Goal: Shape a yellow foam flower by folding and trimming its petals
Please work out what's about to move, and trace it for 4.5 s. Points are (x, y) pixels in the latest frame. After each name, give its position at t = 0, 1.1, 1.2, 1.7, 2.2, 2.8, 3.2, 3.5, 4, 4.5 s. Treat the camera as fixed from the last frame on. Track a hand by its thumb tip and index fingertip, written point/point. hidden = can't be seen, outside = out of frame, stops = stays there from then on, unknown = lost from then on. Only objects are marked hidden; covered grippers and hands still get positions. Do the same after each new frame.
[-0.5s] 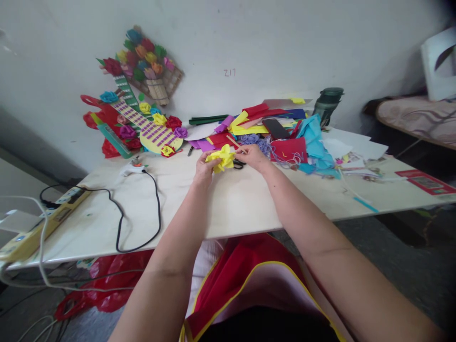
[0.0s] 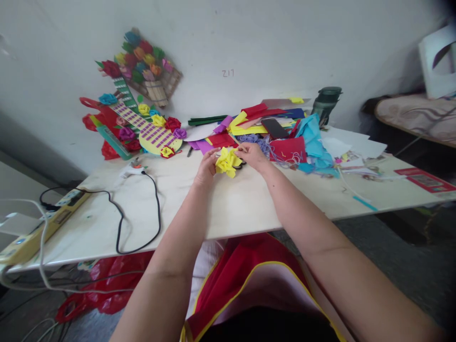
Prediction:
yellow foam flower: (228, 161) (227, 176) (227, 176) (227, 176) (224, 171) (228, 176) stops
thin wooden stick: (234, 142) (226, 155) (226, 155) (227, 152) (227, 157) (225, 158) stops
left hand: (218, 155)/(218, 150) (225, 162)/(225, 164) (225, 161)/(225, 165) (224, 162)/(221, 167) (218, 157)/(217, 163) (224, 161)/(224, 166) stops
right hand: (232, 152)/(238, 155) (226, 163)/(231, 165) (226, 163)/(231, 165) (225, 157)/(232, 162) (229, 155)/(234, 161) (230, 162)/(225, 161) (228, 163)/(224, 162) stops

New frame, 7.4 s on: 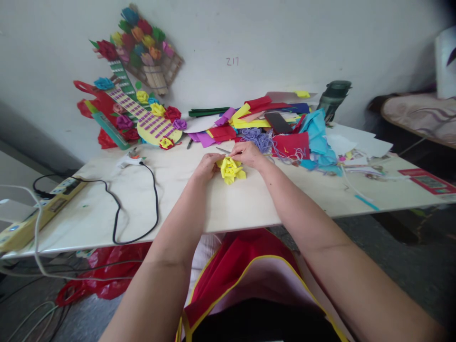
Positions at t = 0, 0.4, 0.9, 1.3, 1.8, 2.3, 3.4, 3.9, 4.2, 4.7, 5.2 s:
yellow foam flower: (232, 170) (232, 170) (231, 170) (231, 170) (233, 169) (232, 168) (231, 163) (231, 160) (230, 161) (226, 157) (223, 154)
thin wooden stick: (228, 156) (228, 156) (227, 157) (227, 157) (228, 156) (229, 154) (228, 153) (228, 150) (227, 151) (232, 147) (239, 145)
left hand: (227, 156)/(224, 160) (228, 156)/(224, 161) (227, 157)/(225, 161) (227, 160)/(225, 161) (226, 160)/(226, 160) (223, 154)/(225, 156) (223, 156)/(224, 151) (229, 161)/(224, 146) (230, 162)/(224, 151) (227, 158)/(219, 148) (223, 156)/(216, 145)
right hand: (230, 158)/(227, 159) (231, 157)/(228, 158) (231, 159)/(227, 158) (231, 159)/(228, 160) (234, 158)/(228, 159) (233, 156)/(228, 157) (236, 152)/(230, 152) (236, 149)/(230, 151) (235, 149)/(229, 151) (232, 149)/(228, 148) (237, 147)/(235, 148)

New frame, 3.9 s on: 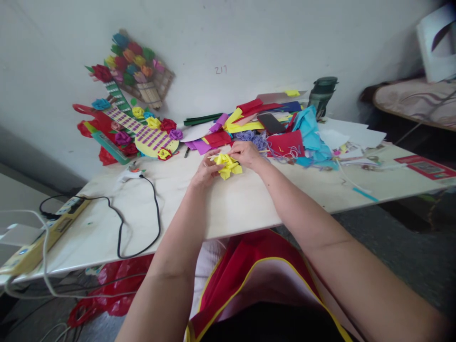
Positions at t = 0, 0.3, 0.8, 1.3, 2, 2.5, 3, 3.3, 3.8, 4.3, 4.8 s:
yellow foam flower: (227, 165) (226, 166) (222, 162) (219, 160) (220, 159) (227, 160) (226, 166) (226, 168) (226, 170) (228, 169) (230, 171)
thin wooden stick: (223, 156) (222, 157) (227, 153) (234, 150) (228, 144) (229, 140) (226, 145) (225, 147) (223, 148) stops
left hand: (225, 167)/(219, 152) (226, 167)/(219, 157) (222, 164)/(215, 154) (218, 162)/(211, 152) (220, 160)/(213, 148) (224, 160)/(221, 149) (217, 152)/(221, 159) (220, 155)/(222, 158) (220, 158)/(219, 160) (221, 155)/(218, 163) (223, 157)/(222, 163)
right hand: (231, 154)/(226, 156) (230, 154)/(224, 156) (227, 154)/(223, 153) (232, 152)/(230, 152) (227, 150)/(235, 157) (231, 150)/(237, 154) (227, 155)/(235, 158) (226, 157)/(233, 160) (227, 158)/(235, 160) stops

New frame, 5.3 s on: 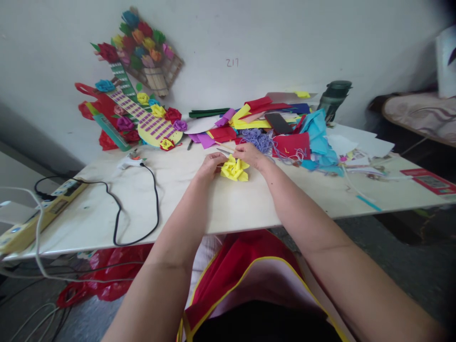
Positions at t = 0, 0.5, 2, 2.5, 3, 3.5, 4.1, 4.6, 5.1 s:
right hand: (233, 155)/(241, 156) (234, 159)/(239, 159) (231, 155)/(239, 157) (229, 156)/(237, 158) (228, 147)/(231, 158) (231, 151)/(230, 156) (232, 157)/(226, 157) stops

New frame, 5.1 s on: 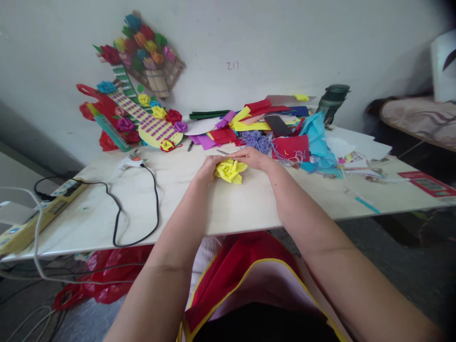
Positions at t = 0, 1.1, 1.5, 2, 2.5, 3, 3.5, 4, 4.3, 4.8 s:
right hand: (230, 161)/(224, 159) (232, 159)/(228, 162) (232, 160)/(229, 162) (231, 162)/(232, 162) (233, 164)/(233, 162) (235, 163)/(233, 164) (237, 161)/(235, 163) (237, 162)/(236, 161) (236, 161)/(237, 160) (236, 159)/(237, 157)

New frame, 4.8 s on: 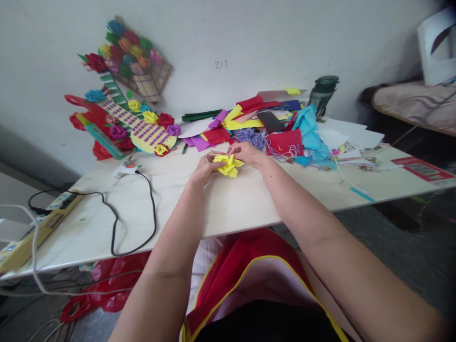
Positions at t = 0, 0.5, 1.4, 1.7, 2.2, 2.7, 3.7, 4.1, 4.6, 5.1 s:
yellow foam flower: (228, 165) (228, 164) (225, 161) (222, 160) (220, 155) (225, 158) (225, 161) (224, 162) (225, 163) (221, 167)
thin wooden stick: (230, 157) (230, 155) (228, 151) (229, 148) (232, 143) (229, 140) (225, 143) (230, 146) (229, 147) (226, 153)
left hand: (227, 164)/(224, 155) (226, 162)/(222, 154) (224, 160)/(219, 152) (221, 158)/(216, 150) (219, 155)/(212, 149) (223, 159)/(216, 147) (222, 161)/(218, 148) (222, 161)/(217, 148) (220, 161)/(218, 149) (218, 153)/(220, 155)
right hand: (229, 159)/(230, 157) (227, 157)/(229, 155) (227, 154)/(225, 155) (230, 155)/(226, 154) (235, 148)/(233, 151) (231, 149)/(235, 152) (228, 146)/(233, 153) (230, 149)/(226, 150) (227, 151)/(223, 151) (224, 156)/(219, 155)

